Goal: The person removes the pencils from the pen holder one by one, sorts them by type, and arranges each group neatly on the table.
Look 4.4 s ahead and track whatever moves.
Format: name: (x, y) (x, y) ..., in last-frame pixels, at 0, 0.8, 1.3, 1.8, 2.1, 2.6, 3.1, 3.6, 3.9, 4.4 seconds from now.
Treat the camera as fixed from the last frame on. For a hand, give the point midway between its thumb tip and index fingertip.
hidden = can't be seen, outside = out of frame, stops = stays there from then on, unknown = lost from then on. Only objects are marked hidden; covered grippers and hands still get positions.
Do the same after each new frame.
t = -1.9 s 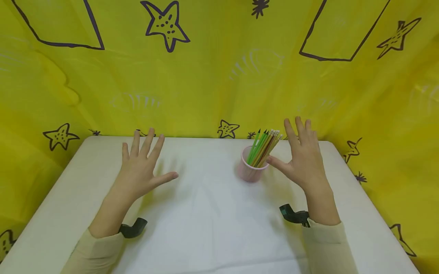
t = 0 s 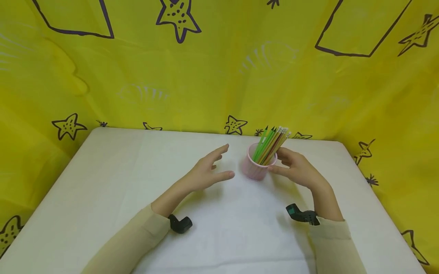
pink pen holder cup: (260, 163) (246, 167) (241, 168) (238, 170) (235, 170) (231, 172) (229, 172) (224, 171) (221, 171) (220, 171)
left hand: (234, 159) (232, 161) (233, 162) (232, 164) (231, 164) (226, 166) (225, 167) (220, 166) (217, 166) (215, 165)
right hand: (272, 158) (259, 163) (254, 164) (251, 165) (249, 166) (244, 167) (241, 168) (236, 169) stops

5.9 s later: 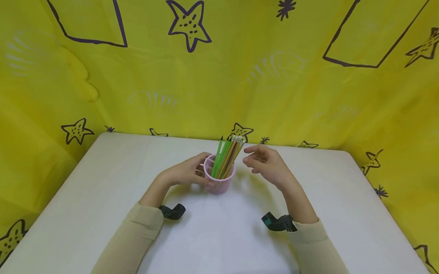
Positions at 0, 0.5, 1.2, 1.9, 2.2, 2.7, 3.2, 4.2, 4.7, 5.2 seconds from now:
gold pencil with eraser: hidden hidden hidden (231, 157) (231, 157) (233, 158) (239, 155) (265, 144) (264, 148) (259, 156)
right hand: (247, 157) (239, 163) (239, 159) (235, 162) (235, 159) (238, 158) (246, 149) (271, 138) (270, 140) (263, 145)

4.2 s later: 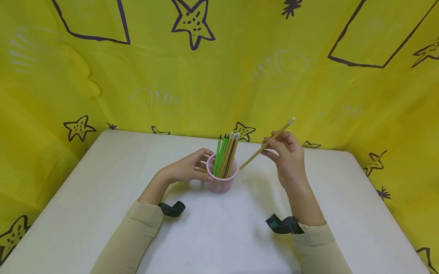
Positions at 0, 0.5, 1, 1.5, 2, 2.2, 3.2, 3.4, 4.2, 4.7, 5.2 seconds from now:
gold pencil with eraser: (268, 144) (267, 148) (261, 156) (259, 163) (257, 169) (256, 171) (255, 179) stops
right hand: (274, 138) (273, 140) (265, 145) (262, 149) (259, 155) (258, 158) (257, 166) (257, 166) (249, 153) (241, 154) (238, 157)

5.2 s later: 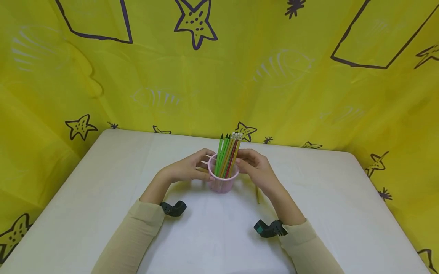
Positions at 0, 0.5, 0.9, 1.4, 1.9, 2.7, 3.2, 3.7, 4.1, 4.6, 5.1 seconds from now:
gold pencil with eraser: (235, 156) (237, 156) (241, 158) (250, 152) (262, 147) (268, 147) (269, 148) (270, 151) (269, 155) (269, 159) (267, 164)
right hand: (239, 157) (240, 159) (244, 158) (255, 150) (268, 143) (274, 141) (273, 143) (274, 144) (272, 146) (271, 148) (270, 152)

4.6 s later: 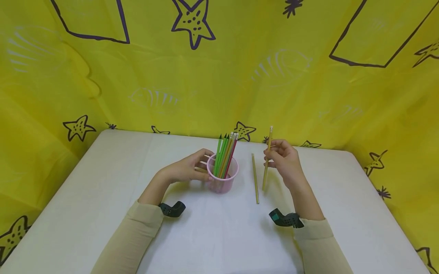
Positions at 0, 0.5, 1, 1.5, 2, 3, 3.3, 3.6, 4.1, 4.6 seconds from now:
gold pencil with eraser: (268, 158) (266, 164) (266, 169) (265, 178) (262, 180) stops
red pencil with eraser: (231, 155) (231, 155) (231, 155) (231, 155) (231, 155) (231, 155) (231, 155) (231, 155) (234, 157) (240, 159)
right hand: (270, 148) (269, 152) (268, 157) (266, 163) (263, 167) (253, 154) (247, 155) (240, 154) (239, 158) (244, 157)

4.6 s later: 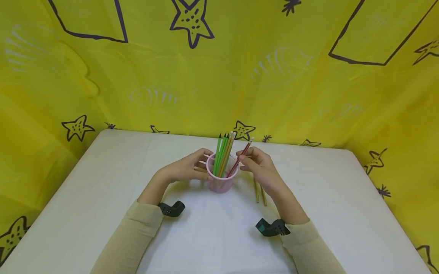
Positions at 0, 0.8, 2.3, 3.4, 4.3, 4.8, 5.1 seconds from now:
red pencil with eraser: (239, 158) (254, 151) (267, 148) (266, 154) stops
right hand: (243, 156) (262, 144) (271, 143) (269, 145) stops

